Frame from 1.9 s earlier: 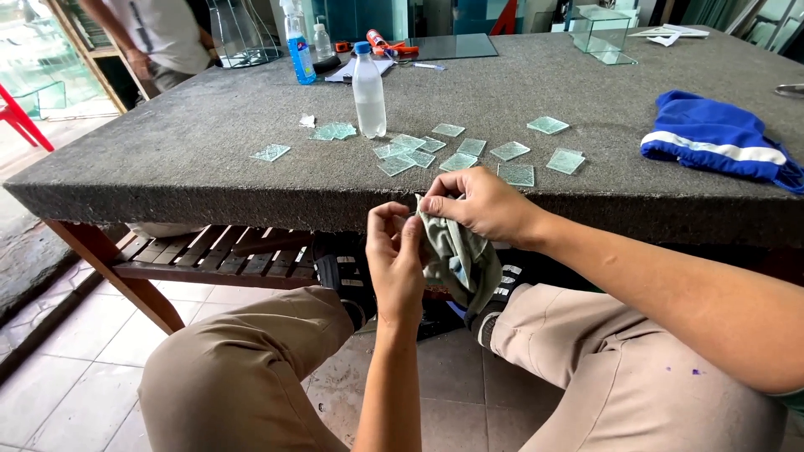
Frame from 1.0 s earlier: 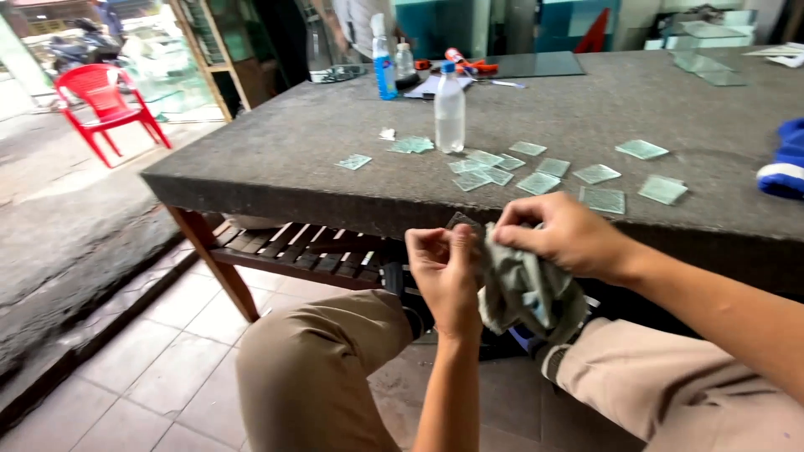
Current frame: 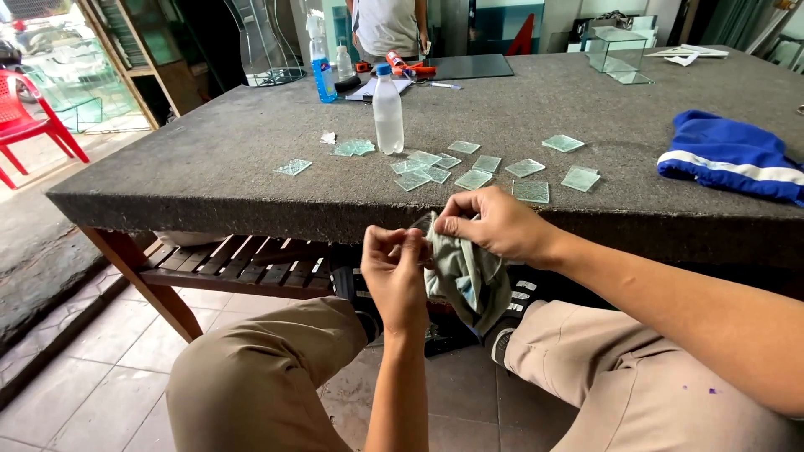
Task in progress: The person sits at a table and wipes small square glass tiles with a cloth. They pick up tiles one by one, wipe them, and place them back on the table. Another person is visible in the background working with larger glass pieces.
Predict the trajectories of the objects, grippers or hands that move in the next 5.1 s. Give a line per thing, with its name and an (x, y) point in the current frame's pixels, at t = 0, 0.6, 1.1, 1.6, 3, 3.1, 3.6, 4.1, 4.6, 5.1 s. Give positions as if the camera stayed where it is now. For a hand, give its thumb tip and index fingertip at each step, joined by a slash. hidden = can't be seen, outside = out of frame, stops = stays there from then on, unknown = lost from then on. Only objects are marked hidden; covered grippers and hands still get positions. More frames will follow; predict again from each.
grey-green cloth: (466, 276) (460, 280) (466, 281) (466, 274) (473, 255) (470, 262) (470, 295) (528, 323) (530, 337) (484, 241)
small square glass tile: (422, 229) (412, 219) (417, 223) (421, 228) (427, 218) (426, 220) (410, 215) (341, 175) stops
left hand: (413, 228)/(401, 240) (415, 228)/(415, 232) (418, 228)/(416, 237) (428, 229)/(409, 232) (431, 228)/(434, 239) (438, 232)/(436, 236) (417, 223)/(415, 231) (342, 154)/(324, 171) (416, 183)/(396, 169) (415, 196)/(417, 192)
right hand: (430, 226)/(437, 234) (423, 219)/(432, 234) (428, 233)/(438, 246) (434, 225)/(439, 233) (443, 198)/(444, 207) (445, 196)/(446, 209) (436, 245)/(444, 247) (464, 308)/(474, 307) (471, 308)/(492, 309) (479, 193)/(477, 206)

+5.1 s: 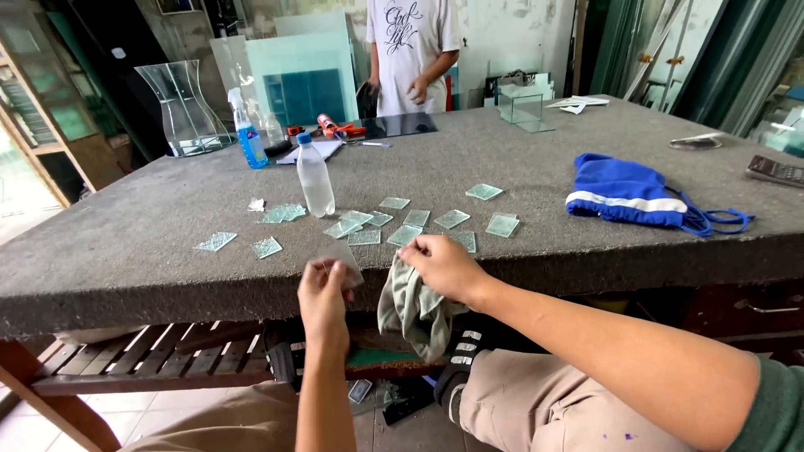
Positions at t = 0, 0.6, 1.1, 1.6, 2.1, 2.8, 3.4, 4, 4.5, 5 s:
grey-green cloth: (415, 308) (389, 334) (398, 306) (404, 339) (400, 350) (401, 364) (401, 370) (393, 364) (392, 361) (395, 343)
small square glass tile: (339, 265) (329, 316) (347, 306) (341, 306) (334, 308) (323, 317) (324, 318) (323, 313) (310, 310) (339, 328)
left hand: (341, 267)/(343, 262) (348, 313)/(353, 316) (360, 301)/(370, 307) (360, 306)/(365, 313) (351, 309)/(358, 315) (337, 313)/(346, 313) (338, 314)/(346, 314) (334, 310)/(345, 313) (324, 313)/(318, 311) (365, 311)/(360, 307)
right hand: (402, 259)/(403, 271) (361, 299)/(364, 294) (381, 253)/(380, 261) (370, 290)/(375, 295) (359, 299)/(367, 309) (364, 313)/(372, 322) (367, 317)/(374, 328) (358, 311)/(364, 324) (355, 308)/(361, 315) (360, 290)/(364, 299)

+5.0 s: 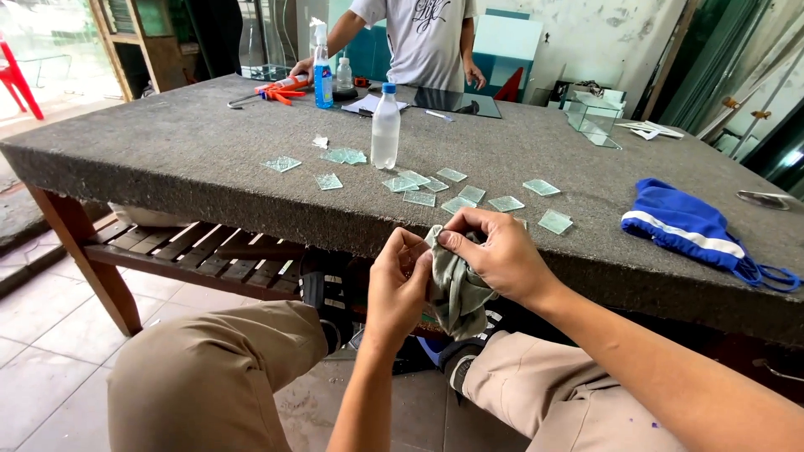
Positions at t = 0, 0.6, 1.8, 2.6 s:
small square glass tile: (423, 255) (419, 240) stops
left hand: (433, 253)/(429, 248) (415, 240)/(413, 251) (415, 239)/(423, 250) (423, 246)/(423, 257)
right hand: (438, 232)/(438, 241) (439, 239)/(440, 249) (440, 233)/(441, 248) (442, 243)/(450, 258)

